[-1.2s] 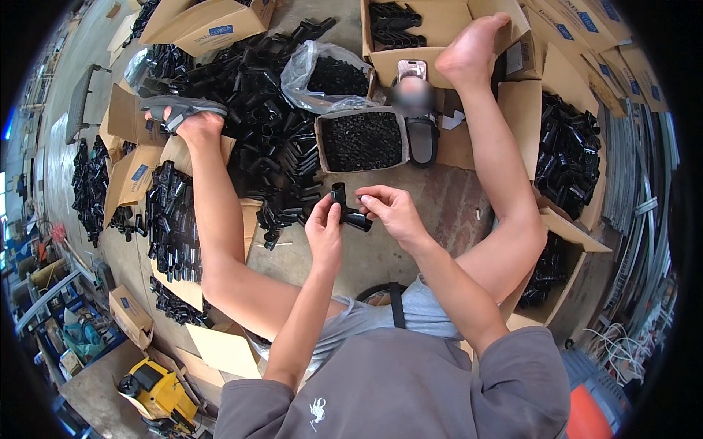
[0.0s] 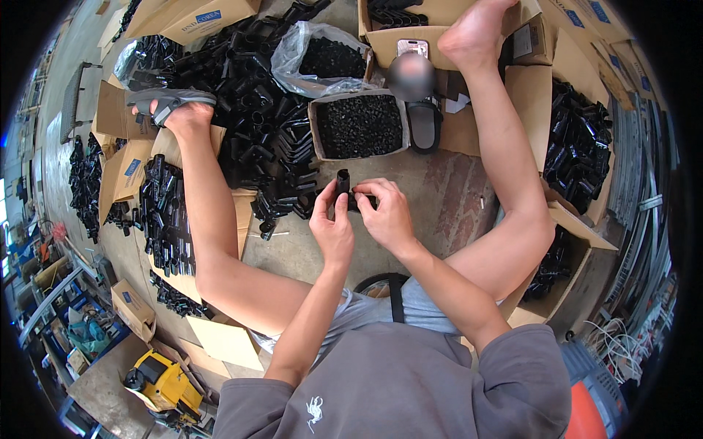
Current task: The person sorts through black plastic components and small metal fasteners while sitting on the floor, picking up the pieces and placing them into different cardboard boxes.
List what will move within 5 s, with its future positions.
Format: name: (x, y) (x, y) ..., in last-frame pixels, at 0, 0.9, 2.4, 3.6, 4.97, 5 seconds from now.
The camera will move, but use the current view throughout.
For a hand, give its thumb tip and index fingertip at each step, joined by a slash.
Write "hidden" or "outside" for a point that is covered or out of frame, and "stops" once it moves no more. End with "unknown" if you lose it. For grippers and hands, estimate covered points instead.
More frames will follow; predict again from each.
left hand: (343, 195)/(336, 182) (345, 193)/(337, 179) (340, 198)/(334, 187) (355, 211)/(352, 197) (318, 203)/(313, 189) (317, 203)/(313, 189)
right hand: (360, 197)/(360, 190) (359, 195)/(363, 188) (355, 200)/(360, 193) (350, 203)/(357, 204) (444, 146)/(452, 123) (437, 152)/(444, 128)

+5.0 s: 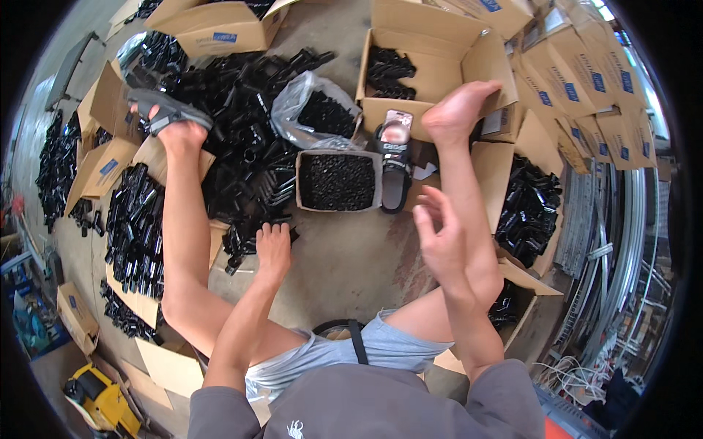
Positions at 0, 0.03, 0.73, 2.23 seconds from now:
stack of black joint halves: (391, 89) (391, 89) (391, 89) (417, 69)
left hand: (286, 246)/(284, 231) (286, 245)/(284, 231) outside (279, 251)/(277, 225)
right hand: (419, 209)/(426, 190) (412, 213)/(420, 194) (377, 291)/(382, 272) (412, 69)/(428, 62)

